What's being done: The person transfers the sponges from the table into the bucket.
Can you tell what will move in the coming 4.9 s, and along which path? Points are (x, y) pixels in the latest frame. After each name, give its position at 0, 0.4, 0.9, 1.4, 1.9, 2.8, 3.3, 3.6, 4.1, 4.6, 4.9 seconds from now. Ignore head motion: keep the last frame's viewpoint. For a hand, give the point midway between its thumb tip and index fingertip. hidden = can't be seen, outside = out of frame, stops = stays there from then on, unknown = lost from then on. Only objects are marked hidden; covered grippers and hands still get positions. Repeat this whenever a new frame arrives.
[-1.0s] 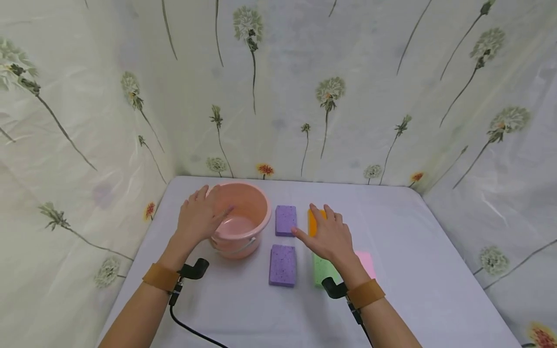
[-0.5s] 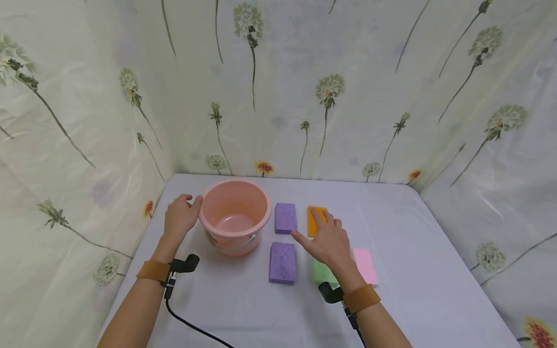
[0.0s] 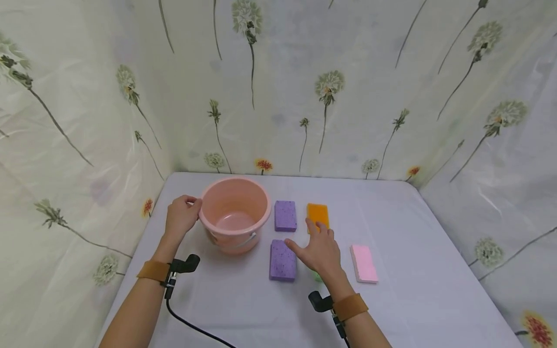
purple sponge: (283, 260) (283, 260) (283, 260) (283, 260) (282, 257) (289, 245) (294, 231) (294, 220) (282, 207) (264, 200) (251, 198)
right hand: (306, 227) (303, 235) (297, 247) (295, 252) (293, 254) (300, 243) (304, 230) (303, 217) (291, 205) (275, 199) (264, 197)

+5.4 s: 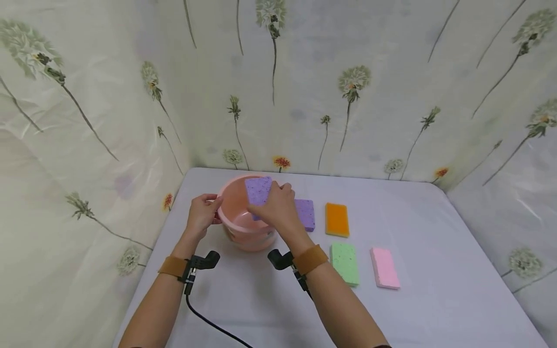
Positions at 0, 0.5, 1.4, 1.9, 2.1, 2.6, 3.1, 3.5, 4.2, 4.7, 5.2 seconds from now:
purple sponge: (259, 196) (255, 221) stops
right hand: (272, 196) (265, 196) (298, 186) (328, 197) (338, 201) (351, 221) (354, 235) (352, 243) (352, 252) (354, 259) (354, 259)

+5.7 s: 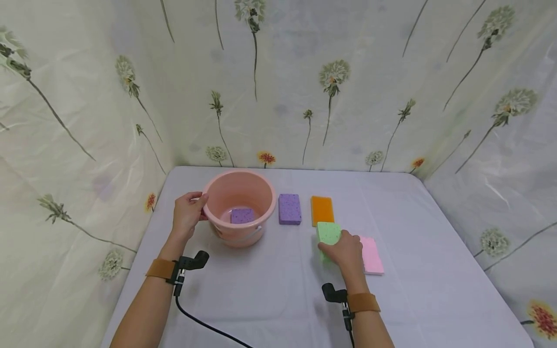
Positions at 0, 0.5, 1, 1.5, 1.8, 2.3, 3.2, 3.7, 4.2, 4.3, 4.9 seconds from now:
green sponge: (329, 240) (325, 227) (318, 216) (310, 208) (303, 204) (291, 200) (270, 198) (255, 197) (247, 195) (246, 195) (239, 214)
right hand: (339, 239) (334, 225) (326, 215) (317, 208) (311, 203) (298, 198) (277, 196) (263, 194) (254, 190) (252, 189) (246, 188)

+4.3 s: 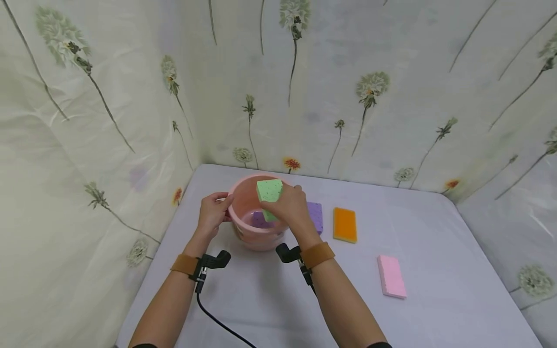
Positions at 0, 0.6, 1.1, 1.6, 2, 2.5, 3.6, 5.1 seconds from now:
green sponge: (271, 199) (262, 217) stops
right hand: (279, 195) (273, 193) (280, 191) (309, 186) (324, 193) (337, 197) (361, 214) (402, 252)

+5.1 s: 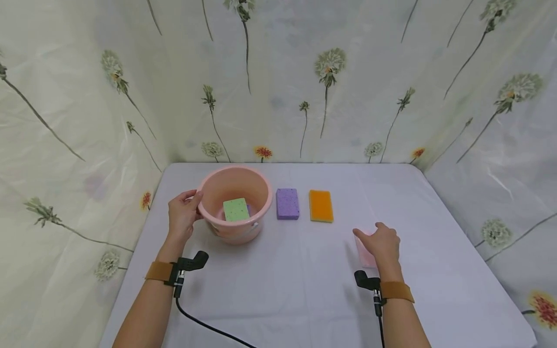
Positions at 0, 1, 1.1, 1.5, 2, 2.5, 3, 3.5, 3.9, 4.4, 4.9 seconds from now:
pink sponge: (366, 250) (366, 250) (366, 250) (367, 247) (367, 245) (360, 233) (351, 220) (338, 207) (324, 200) (299, 188) (277, 183)
right hand: (374, 227) (377, 241) (376, 242) (374, 247) (375, 246) (368, 235) (359, 220) (348, 208) (335, 200) (309, 188) (286, 184)

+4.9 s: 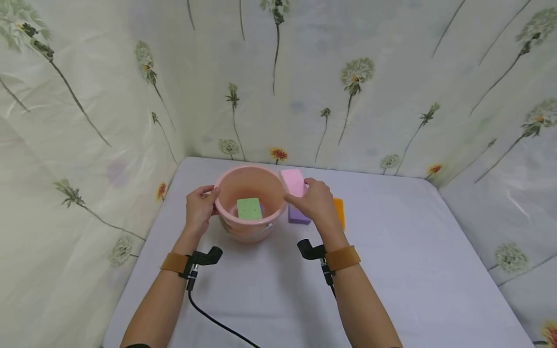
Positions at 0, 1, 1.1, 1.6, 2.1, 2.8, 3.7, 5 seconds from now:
pink sponge: (295, 187) (257, 183) (253, 184) (240, 211) stops
right hand: (305, 188) (265, 181) (261, 181) (264, 184) (280, 181) (297, 182) (326, 195) (346, 209)

